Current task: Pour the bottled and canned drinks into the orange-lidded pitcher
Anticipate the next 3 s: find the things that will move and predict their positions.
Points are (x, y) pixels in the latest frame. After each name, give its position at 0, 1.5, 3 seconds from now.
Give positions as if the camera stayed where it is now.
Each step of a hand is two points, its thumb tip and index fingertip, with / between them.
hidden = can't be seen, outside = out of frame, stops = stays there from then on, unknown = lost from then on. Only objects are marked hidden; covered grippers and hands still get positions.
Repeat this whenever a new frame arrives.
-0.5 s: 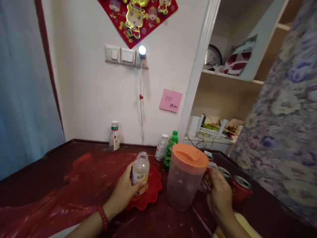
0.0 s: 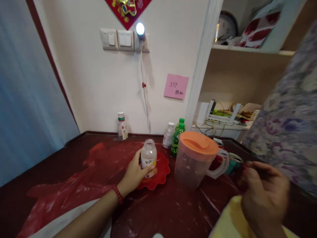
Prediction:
small white bottle cap: (158, 235) (147, 143) (149, 144)
right hand: (243, 166)/(248, 165) (147, 145)/(143, 143) (145, 145)/(144, 141)

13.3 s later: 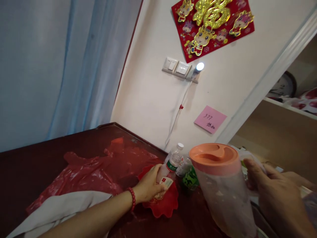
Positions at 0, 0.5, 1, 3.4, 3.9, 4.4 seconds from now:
orange-lidded clear pitcher: (224, 188) (216, 178) hidden (215, 170) stops
right hand: (246, 158)/(255, 184) (230, 148)/(242, 163) unknown

